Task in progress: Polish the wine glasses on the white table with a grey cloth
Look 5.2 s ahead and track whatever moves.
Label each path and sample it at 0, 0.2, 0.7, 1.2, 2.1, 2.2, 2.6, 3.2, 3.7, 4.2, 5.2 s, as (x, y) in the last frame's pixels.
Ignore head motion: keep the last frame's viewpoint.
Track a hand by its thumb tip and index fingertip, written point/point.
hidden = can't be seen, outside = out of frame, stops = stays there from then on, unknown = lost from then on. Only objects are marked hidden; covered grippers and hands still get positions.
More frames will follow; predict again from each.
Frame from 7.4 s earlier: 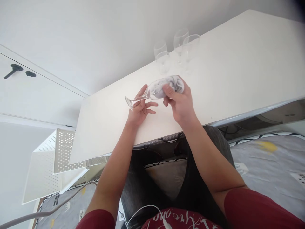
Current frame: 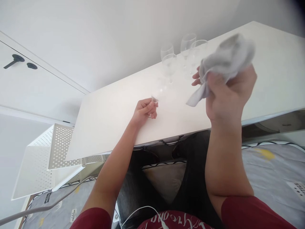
grey cloth: (224, 62) (166, 86) (155, 96) (163, 94) (154, 99) (158, 97) (159, 97) (154, 101) (146, 98) (146, 101) (156, 111)
slim champagne flute: (158, 97) (157, 98) (146, 102) (142, 105) (133, 104) (135, 103) (136, 104) (131, 103) (138, 97) (135, 99) (140, 100)
left hand: (155, 102)/(158, 108) (159, 107)/(159, 110) (161, 105)/(160, 104) (155, 102)/(154, 101) (149, 98)/(146, 97) (153, 100)/(151, 100) (153, 101)/(150, 100) (148, 97)/(146, 97) (157, 100)/(153, 96) (149, 100)/(147, 93) (140, 105)/(146, 93)
right hand: (204, 75)/(199, 76) (171, 83)/(167, 88) (157, 103)/(163, 107) (167, 90)/(163, 82) (156, 95)/(150, 93) (160, 93)/(153, 91) (162, 92)/(155, 92) (159, 94)/(153, 100) (156, 100)/(143, 99) (157, 105)/(149, 103) (150, 106)/(156, 105)

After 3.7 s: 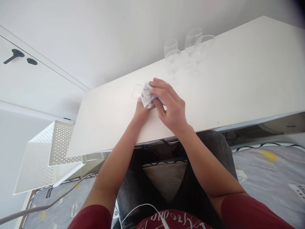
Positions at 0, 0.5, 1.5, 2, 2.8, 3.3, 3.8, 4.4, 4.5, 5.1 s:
grey cloth: (149, 95) (148, 99) (158, 109) (150, 109) (158, 100) (165, 101) (166, 95) (168, 97) (167, 103) (157, 108)
slim champagne flute: (140, 94) (137, 97) (142, 98) (140, 96) (136, 94) (139, 99) (140, 100) (140, 102) (144, 103) (144, 95)
left hand: (159, 98)/(155, 93) (151, 97)/(149, 91) (142, 103)/(148, 90) (137, 95)/(143, 89) (130, 94)/(132, 85) (134, 100)/(135, 86) (138, 105)/(135, 89) (142, 114)/(137, 95) (142, 114)/(140, 94) (146, 96)/(144, 85)
right hand: (158, 98)/(145, 96) (160, 103)/(151, 101) (152, 104)/(158, 102) (148, 110)/(151, 107) (163, 87)/(165, 92) (162, 95)/(159, 91) (166, 90)/(165, 91) (165, 91)/(163, 92) (165, 88)/(163, 95) (154, 108)/(152, 111)

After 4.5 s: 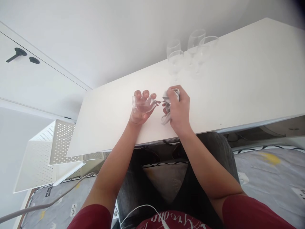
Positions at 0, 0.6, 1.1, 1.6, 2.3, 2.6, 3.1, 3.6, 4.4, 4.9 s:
grey cloth: (169, 104) (159, 109) (158, 116) (182, 105) (198, 95) (198, 94) (197, 93) (206, 88) (176, 109) (177, 109)
slim champagne flute: (146, 104) (146, 95) (154, 96) (185, 80) (204, 65) (205, 61) (204, 60) (214, 59) stops
left hand: (144, 115)/(142, 95) (148, 96)/(146, 86) (159, 101)/(156, 86) (140, 89)/(149, 87) (142, 89)/(150, 96) (143, 90)/(151, 97) (145, 91)/(152, 98) (146, 91)/(152, 101) (163, 100)/(159, 111) (169, 95)/(166, 90)
right hand: (167, 88)/(165, 96) (156, 108)/(154, 111) (159, 117)/(153, 110) (182, 106)/(180, 101) (195, 94)/(195, 90) (195, 94)/(194, 90) (195, 94)/(193, 89) (199, 89)/(198, 92) (173, 111)/(179, 114) (173, 111)/(179, 114)

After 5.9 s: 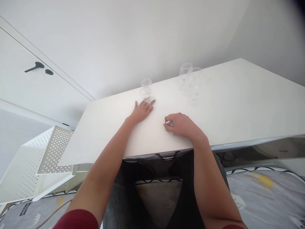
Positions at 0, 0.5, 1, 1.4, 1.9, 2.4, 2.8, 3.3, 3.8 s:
grey cloth: (169, 123) (170, 124) (169, 123) (172, 140) (172, 138) stops
slim champagne flute: (200, 87) (200, 87) (200, 87) (200, 87) (200, 87) (203, 86) (200, 87) (146, 101) (132, 106)
small narrow wine glass: (147, 87) (101, 110) stops
small round wine glass: (145, 95) (98, 115) (103, 115) stops
tall wine glass: (185, 75) (185, 75) (185, 75) (185, 75) (185, 75) (188, 74) (184, 76) (136, 99) (122, 104)
large wide wine glass: (193, 81) (193, 81) (193, 81) (193, 81) (193, 81) (200, 77) (196, 80) (145, 106) (129, 113)
left hand: (152, 107)/(154, 101) (115, 120)/(115, 115) (121, 133)/(120, 129) (168, 115)/(167, 108) unknown
right hand: (168, 125)/(173, 128) (169, 126)/(173, 128) (169, 126)/(173, 128) (171, 143)/(176, 146) (169, 143)/(173, 145) (169, 142)/(171, 144) (169, 142)/(171, 144) (169, 142)/(174, 143) (169, 142)/(174, 144)

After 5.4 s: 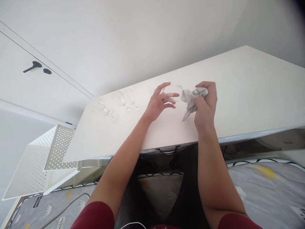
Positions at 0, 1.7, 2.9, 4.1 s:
grey cloth: (193, 101) (169, 99) (169, 100) (163, 104)
large wide wine glass: (171, 95) (162, 91) (167, 90) (163, 90)
right hand: (194, 95)/(195, 90) (166, 108)/(166, 110) (168, 110)/(163, 104) (168, 113)/(158, 108)

